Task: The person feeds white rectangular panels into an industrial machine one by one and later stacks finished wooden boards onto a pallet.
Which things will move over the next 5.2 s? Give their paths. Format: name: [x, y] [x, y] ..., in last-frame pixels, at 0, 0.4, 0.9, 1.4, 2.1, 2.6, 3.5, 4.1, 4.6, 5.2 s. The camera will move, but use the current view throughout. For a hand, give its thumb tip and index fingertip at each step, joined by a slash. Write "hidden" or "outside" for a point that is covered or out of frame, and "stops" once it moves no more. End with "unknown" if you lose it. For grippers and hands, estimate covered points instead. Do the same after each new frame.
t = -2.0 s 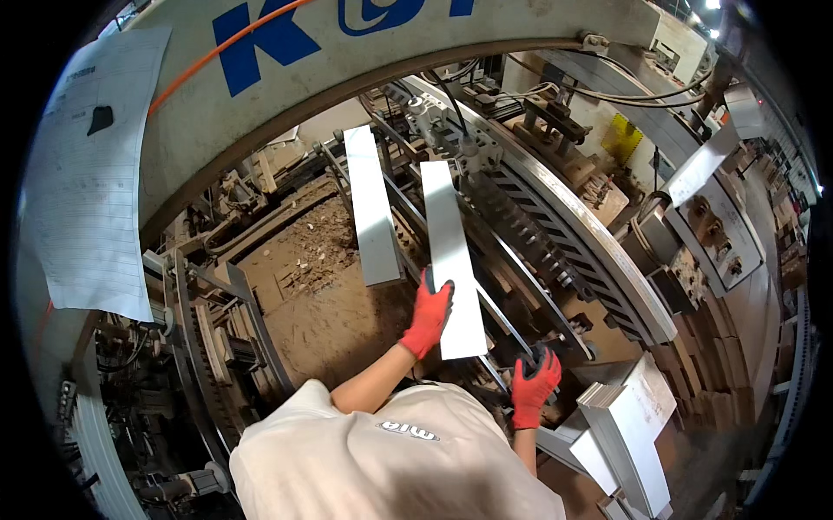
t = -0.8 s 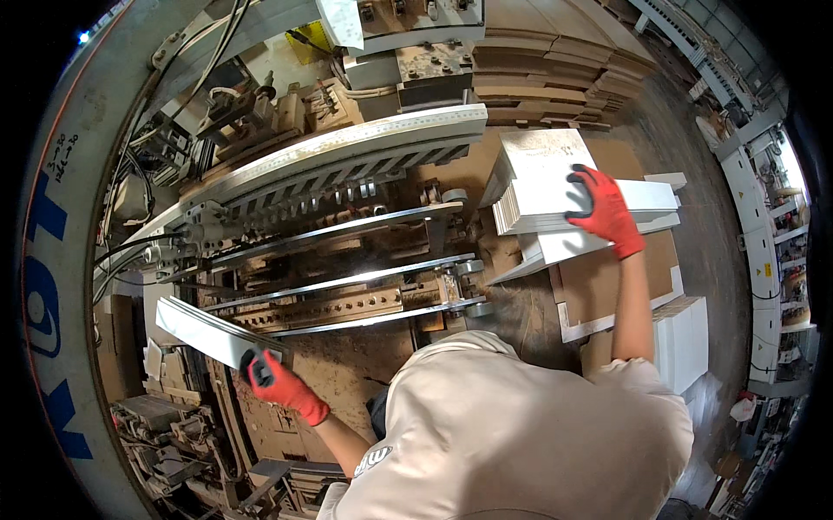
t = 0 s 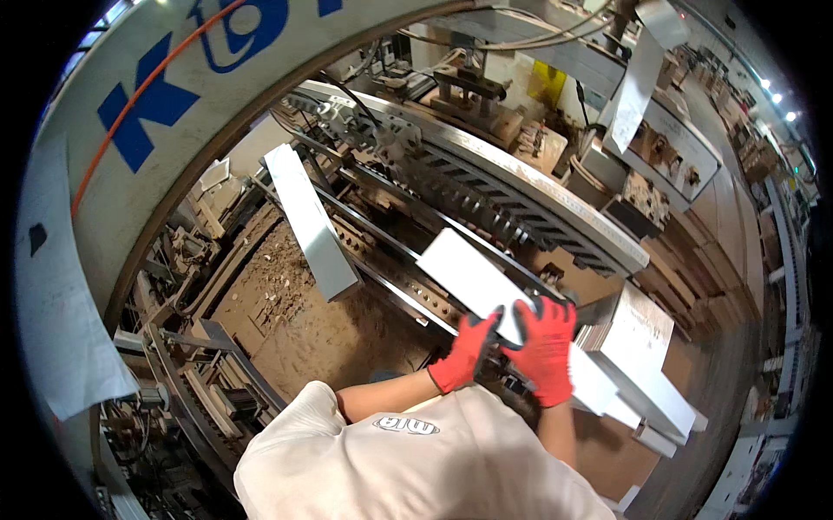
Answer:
long white panel: [521, 318] [452, 245] [454, 206] [438, 192] [448, 198] [447, 200] stops
left hand: [495, 314]/[493, 314] [411, 221]/[408, 229] [441, 208]/[415, 196] [426, 199]/[403, 184] [455, 224]/[424, 196] [459, 225]/[424, 197] stops
right hand: [510, 346]/[524, 305] [537, 325]/[553, 308] [535, 258]/[538, 255] [522, 243]/[526, 247] [481, 317]/[488, 294] stops

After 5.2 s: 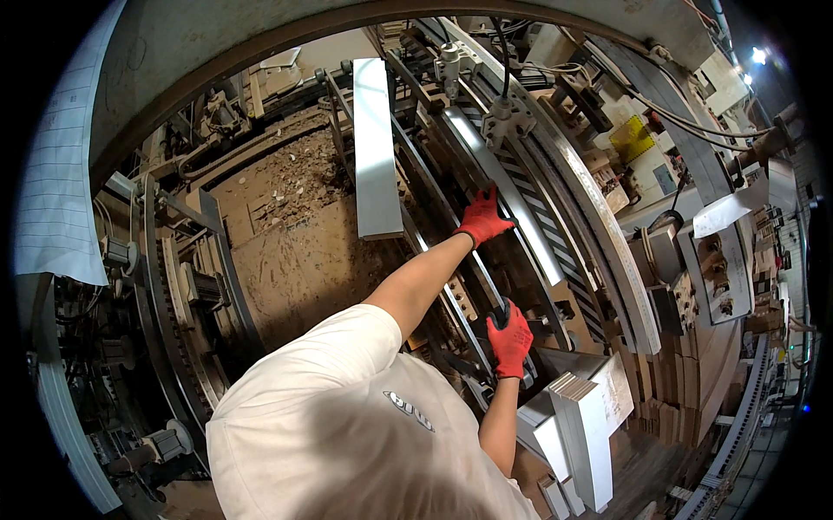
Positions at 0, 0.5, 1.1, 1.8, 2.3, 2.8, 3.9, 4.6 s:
long white panel: [508, 191] [507, 191] [509, 190] [462, 217] [375, 139] stops
long white panel: [590, 443] [590, 443] [590, 443] [590, 443] [590, 443] [590, 443] [548, 369] [493, 235]
left hand: [514, 225]/[491, 181] [513, 225]/[490, 182] [510, 222]/[488, 180] [461, 254]/[439, 226] [363, 157]/[354, 141] [345, 164]/[343, 154] [540, 357]/[545, 343] [463, 168]/[455, 171]
right hand: [491, 319]/[509, 299] [504, 309]/[522, 295] [539, 286]/[549, 280] [512, 333]/[529, 325] [505, 325]/[522, 316] [509, 339]/[529, 323] [533, 393]/[576, 359] [530, 347]/[546, 329]

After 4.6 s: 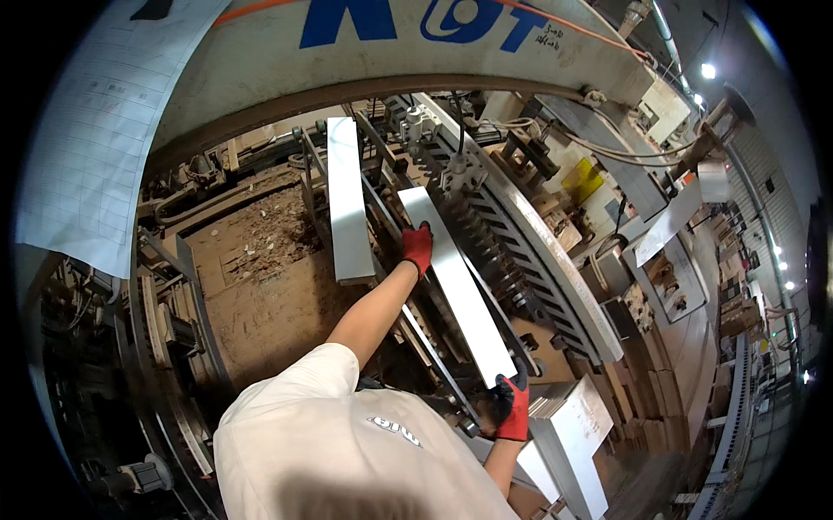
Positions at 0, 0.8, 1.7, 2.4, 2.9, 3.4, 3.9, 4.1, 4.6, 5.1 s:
long white panel: [457, 282] [471, 239] stops
left hand: [427, 222]/[420, 225] [470, 248]/[449, 223] [465, 266]/[444, 227] [467, 267]/[445, 227] [473, 268]/[449, 232] stops
right hand: [500, 377]/[513, 360] [517, 316]/[522, 321] [455, 351]/[469, 337] [455, 351]/[471, 338] [459, 354]/[476, 338] [474, 372]/[492, 361] stops

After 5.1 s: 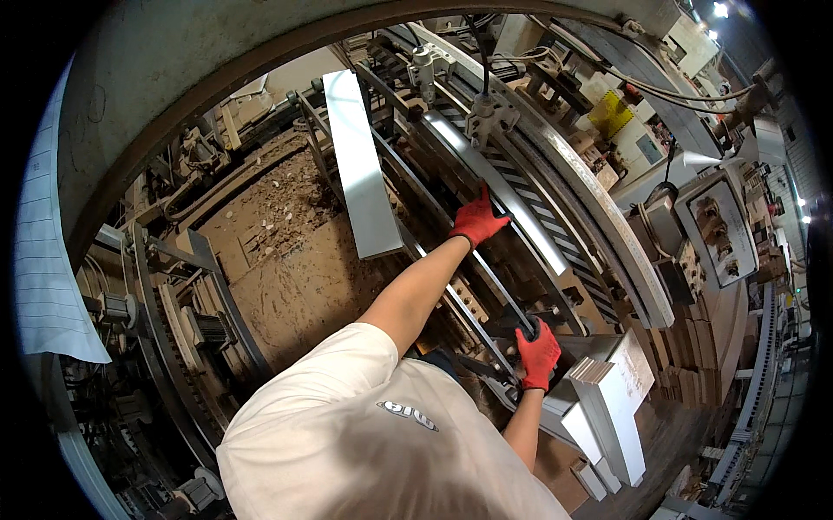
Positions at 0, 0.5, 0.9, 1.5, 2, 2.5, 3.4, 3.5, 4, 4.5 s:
long white panel: [500, 188] [491, 195] [500, 192] [457, 226] [358, 156] [351, 146] [359, 157] stops
long white panel: [616, 421] [616, 421] [616, 421] [616, 421] [616, 421] [616, 421] [621, 425] [629, 407] [505, 283] [493, 231]
left hand: [510, 220]/[479, 177] [499, 217]/[473, 178] [496, 214]/[471, 176] [462, 255]/[440, 228] [355, 176]/[338, 159] [352, 178]/[337, 162] [500, 308]/[515, 263] [520, 333]/[533, 287] [495, 250]/[488, 253] [475, 192]/[445, 181]
right hand: [520, 330]/[538, 318] [529, 285]/[549, 277] [527, 270]/[542, 265] [524, 332]/[547, 320] [509, 327]/[528, 312] [507, 331]/[528, 315] [610, 429]/[635, 409] [613, 419]/[643, 398] [532, 364]/[563, 348] [547, 333]/[563, 321]

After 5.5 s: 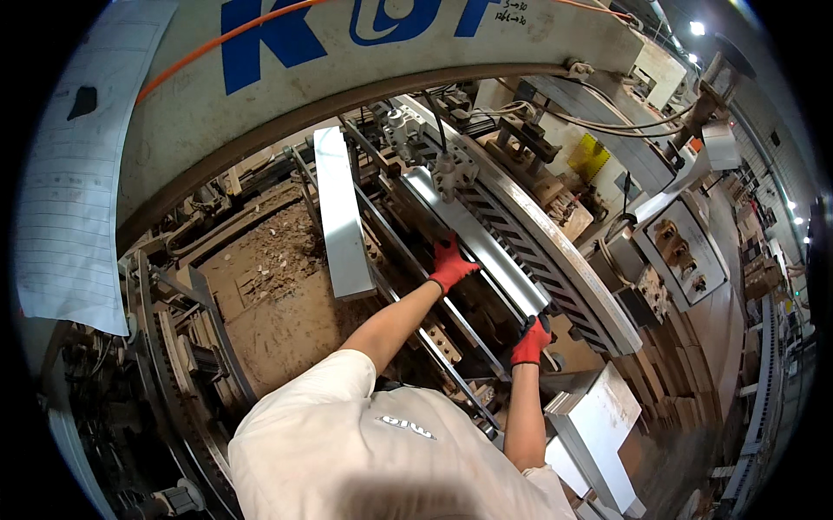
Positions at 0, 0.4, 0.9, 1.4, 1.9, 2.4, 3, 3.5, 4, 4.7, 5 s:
left hand: [476, 265]/[450, 227] [471, 261]/[447, 226] [462, 258]/[440, 220] [457, 257]/[436, 219] [461, 259]/[439, 221] [467, 261]/[443, 223] [467, 258]/[442, 222] [477, 262]/[449, 227] [476, 263]/[448, 226] [468, 260]/[443, 224] [465, 259]/[441, 221]
right hand: [534, 314]/[533, 317] [528, 310]/[528, 309] [495, 342]/[511, 330] [480, 362]/[491, 353] [478, 366]/[488, 354] [481, 366]/[491, 355] [482, 364]/[497, 351] [490, 365]/[502, 353] [489, 366]/[502, 353] [504, 327]/[523, 319] [493, 320]/[519, 315]

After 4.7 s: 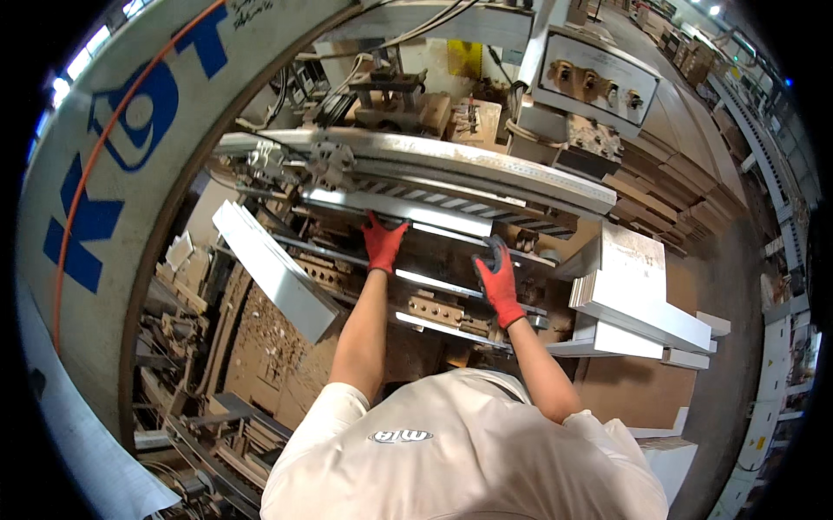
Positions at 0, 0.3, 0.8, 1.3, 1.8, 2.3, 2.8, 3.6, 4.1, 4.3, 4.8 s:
long white panel: [398, 209] [400, 210] [396, 216] [332, 289] [265, 274] stops
long white panel: [653, 312] [653, 312] [653, 312] [653, 312] [653, 312] [653, 312] [650, 309] [450, 267] [415, 218] [410, 204] [399, 200]
left hand: [409, 224]/[365, 209] [405, 225]/[362, 209] [416, 226]/[394, 226] [348, 308]/[321, 301] [276, 297]/[264, 290] [261, 308]/[246, 300] [367, 286]/[344, 256] [444, 268]/[431, 262] [384, 213]/[356, 216] [405, 207]/[376, 204] [397, 205]/[367, 206]
right hand: [477, 261]/[490, 241] [464, 261]/[485, 239] [481, 273]/[481, 258] [484, 305]/[489, 282] [482, 305]/[488, 284] [500, 327]/[504, 291] [652, 332]/[661, 301] [513, 311]/[521, 279] [509, 248]/[516, 238] [509, 225]/[513, 223] [495, 225]/[497, 226]

